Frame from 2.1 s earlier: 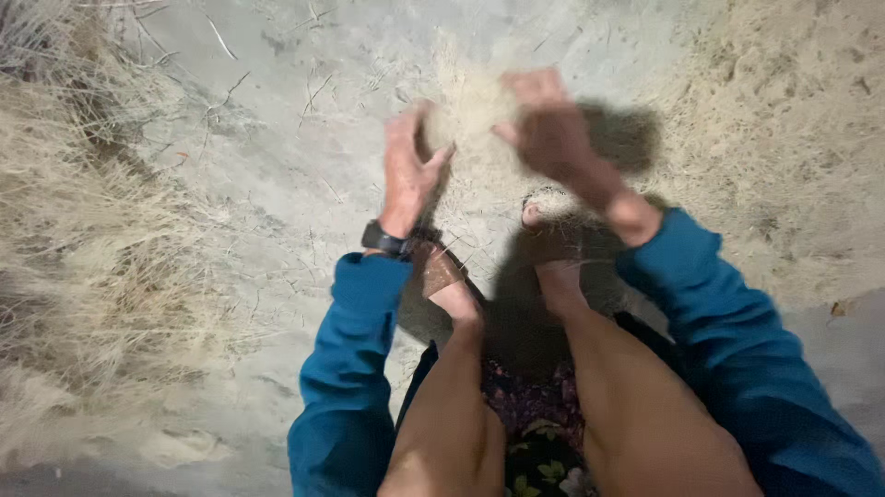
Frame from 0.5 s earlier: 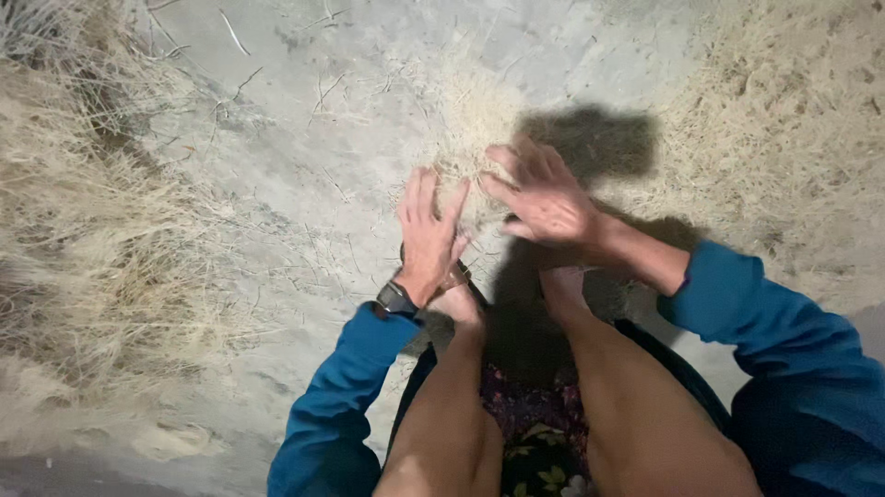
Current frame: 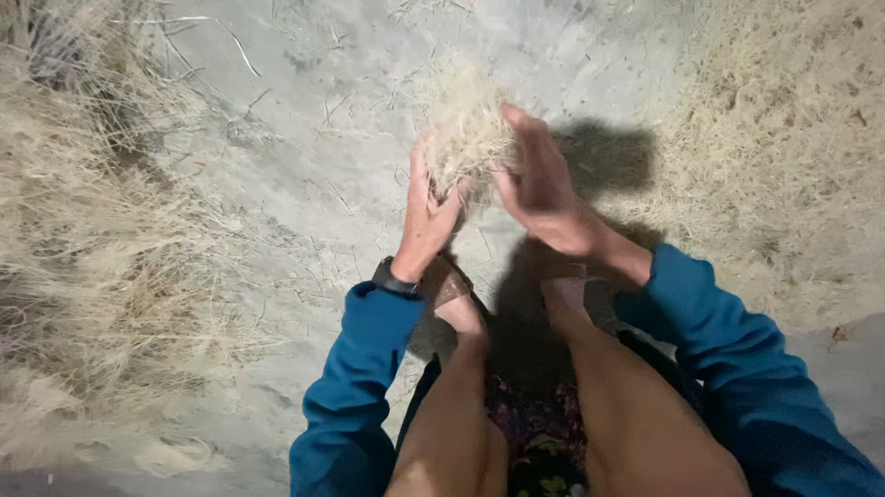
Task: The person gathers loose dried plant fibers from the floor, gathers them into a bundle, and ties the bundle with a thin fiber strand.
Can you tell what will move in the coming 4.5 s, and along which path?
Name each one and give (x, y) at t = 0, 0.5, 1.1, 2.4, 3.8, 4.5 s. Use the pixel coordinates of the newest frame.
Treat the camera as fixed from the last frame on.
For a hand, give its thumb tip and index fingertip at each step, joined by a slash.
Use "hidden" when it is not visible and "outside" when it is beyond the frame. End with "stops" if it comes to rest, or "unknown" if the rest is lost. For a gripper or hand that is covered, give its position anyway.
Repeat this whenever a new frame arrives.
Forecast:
clump of short dried fibers: (467, 138) (438, 146) (439, 135) (449, 152) (479, 185) (472, 117)
left hand: (481, 183)/(439, 128) (450, 174)/(440, 165) (443, 176)/(419, 136) (453, 185)/(450, 153) (471, 209)/(475, 200) (441, 58)/(366, 4)
right hand: (495, 168)/(503, 115) (460, 217)/(490, 108) (475, 200)/(480, 149) (502, 176)/(497, 164) (486, 200)/(505, 201) (457, 44)/(471, 21)

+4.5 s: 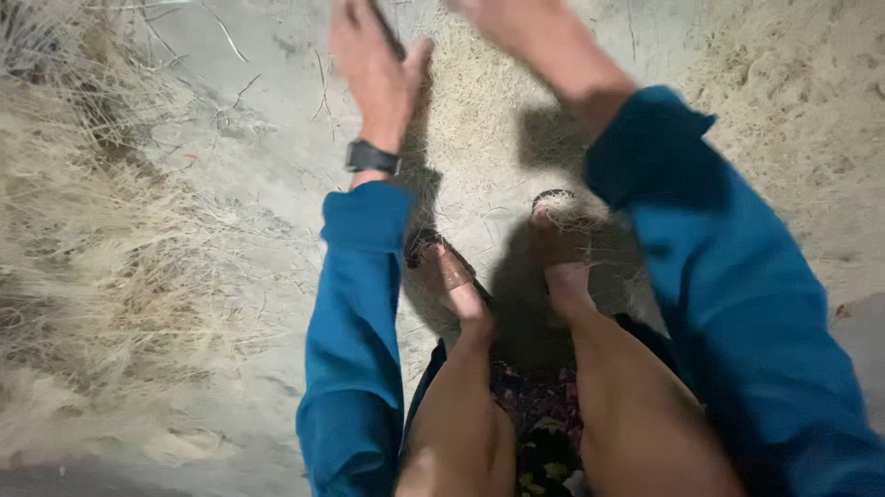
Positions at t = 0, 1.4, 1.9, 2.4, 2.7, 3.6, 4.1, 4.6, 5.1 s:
clump of short dried fibers: (473, 97) (473, 119) (474, 115) (470, 114) (463, 128) (454, 133) (450, 140) (444, 144) (470, 156)
left hand: (438, 33)/outside (477, 152)/(464, 127) (490, 194)/(467, 159) (485, 169)/(422, 106) (472, 168)/(448, 137) (455, 143)/(430, 194) (427, 151)/(426, 126) (419, 117)/(433, 139) (477, 161)/(476, 140)
right hand: (455, 17)/outside (480, 120)/(484, 100) (488, 181)/(468, 158) (465, 207)/(477, 133) (472, 203)/(497, 83) (464, 153)/(460, 106) (446, 178)/(458, 107) (465, 167)/(458, 158) (464, 142)/(469, 151)

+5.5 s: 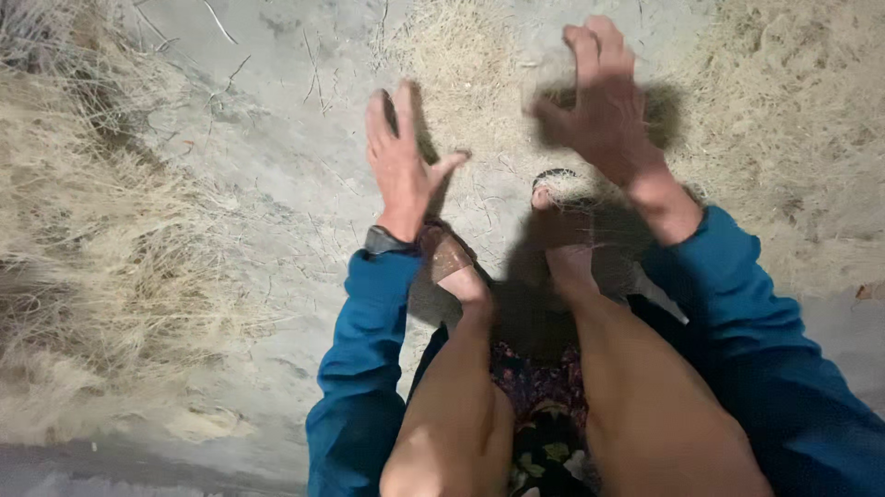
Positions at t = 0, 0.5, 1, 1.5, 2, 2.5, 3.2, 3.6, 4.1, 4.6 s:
clump of short dried fibers: (459, 66) (459, 66) (472, 97) (471, 96) (471, 81) (462, 106) (461, 101) (458, 72) (455, 48) (455, 48)
left hand: (476, 158)/(411, 91) (397, 11)/outside (457, 114)/(404, 56) (491, 198)/(457, 134) (476, 158)/(450, 97) (471, 155)/(451, 101) (472, 131)/(447, 115) (461, 107)/(428, 91) (292, 139)/(158, 21) outside
right hand: (525, 106)/(565, 64) (498, 9)/(519, 1) (498, 77)/(518, 29) (492, 186)/(492, 118) (476, 152)/(476, 97) (466, 123)/(455, 59) (462, 99)/(457, 74) (478, 55)/(472, 76) outside unknown

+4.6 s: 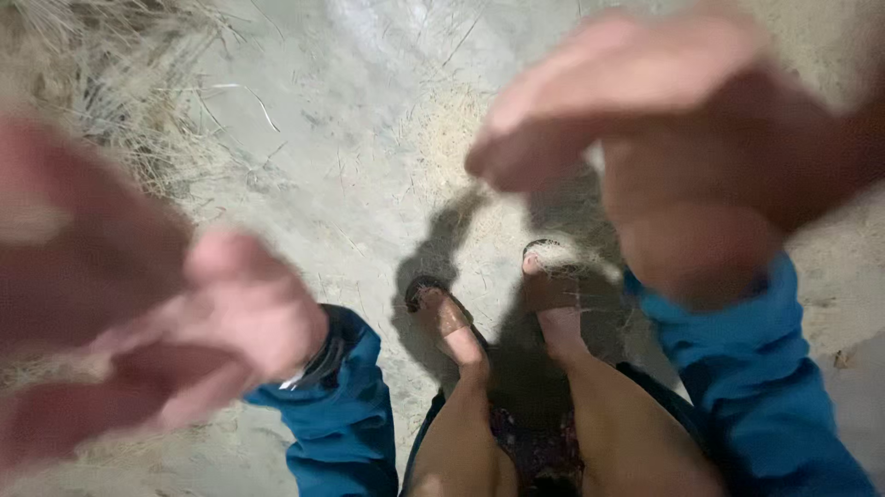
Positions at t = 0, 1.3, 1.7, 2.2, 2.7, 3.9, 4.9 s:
clump of short dried fibers: (456, 145) (456, 145) (464, 171) (457, 165) (457, 165) (464, 186) (471, 202)
left hand: (0, 427)/outside (405, 87)/(340, 39) (432, 147)/(425, 136) (372, 114)/(330, 83) (456, 190)/(424, 142) (474, 240)/(423, 189) (474, 262)/(420, 203)
right hand: (643, 230)/(637, 117) (430, 52)/outside (440, 150)/(449, 133) outside (392, 117)/(375, 52) (484, 219)/(493, 177) (489, 236)/(492, 163)

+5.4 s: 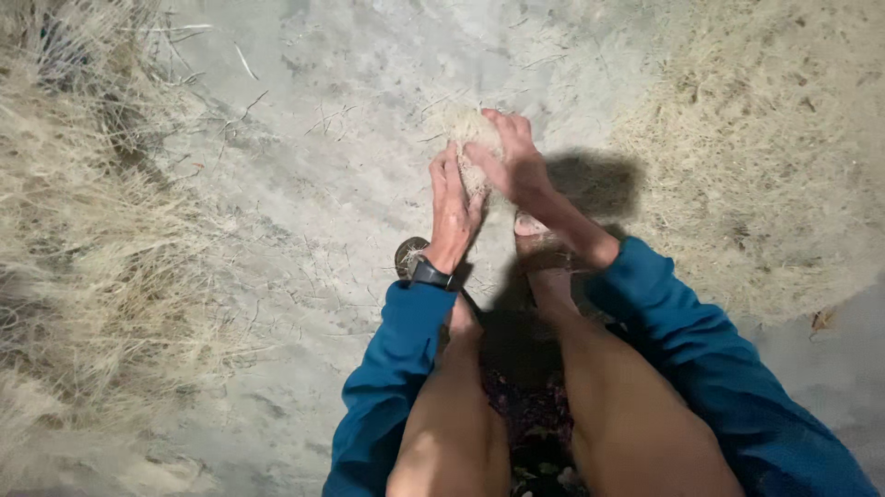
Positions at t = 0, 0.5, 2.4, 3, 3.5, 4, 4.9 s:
clump of short dried fibers: (473, 145) (833, 115) hidden hidden hidden hidden hidden
bundle of long dried fibers: hidden hidden hidden (226, 77) (344, 132) (381, 141) (381, 128)
left hand: (487, 194)/(451, 145) (639, 240)/(647, 197) unknown
right hand: (465, 152)/(485, 114) (786, 120)/(747, 57) (437, 134)/(435, 100) (444, 124)/(440, 98) (481, 91)/(467, 83) (438, 141)/(426, 80) (451, 80)/(480, 70)

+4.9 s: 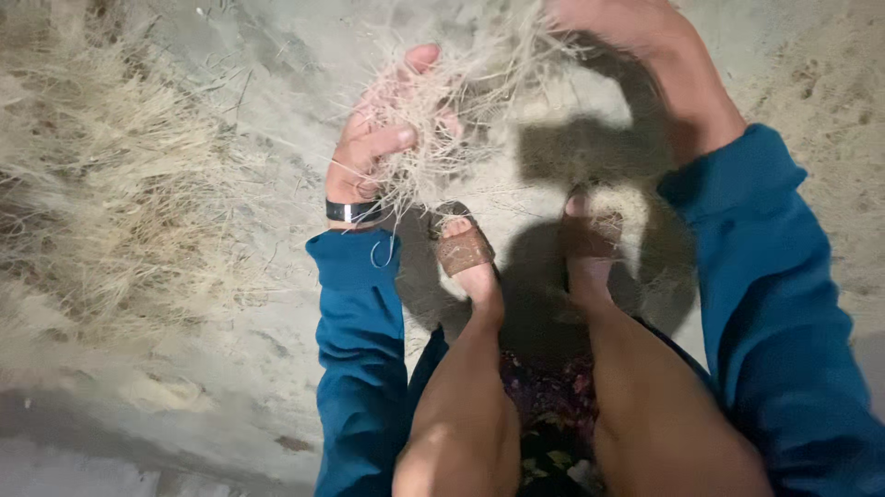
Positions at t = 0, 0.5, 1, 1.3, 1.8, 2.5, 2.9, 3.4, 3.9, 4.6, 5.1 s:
bundle of long dried fibers: (463, 90) (592, 39) (560, 37) (553, 37) (587, 62) (813, 30) (761, 62) (698, 124) hidden hidden hidden
loose straw scraps: hidden (457, 94) (457, 94) (457, 94) (457, 94) (457, 94) (457, 94) (457, 94) (457, 94) (479, 109) (482, 85)
left hand: (418, 142)/(432, 61) (552, 110)/(517, 32) (544, 154)/(515, 84) (558, 150)/(546, 180) (542, 156)/(525, 192) (575, 160)/(493, 43) (572, 163)/(582, 179) (438, 148)/(410, 113) (383, 158)/(325, 131) (475, 153)/(453, 129) (427, 136)/(420, 116)
right hand: (548, 43)/(589, 36) (661, 50)/(602, 47) (571, 119)/(580, 131) (550, 136)/(554, 121) (498, 142)/(489, 115) (737, 75)/(704, 28) (657, 86)/(624, 83) (642, 153)/(623, 168) unknown

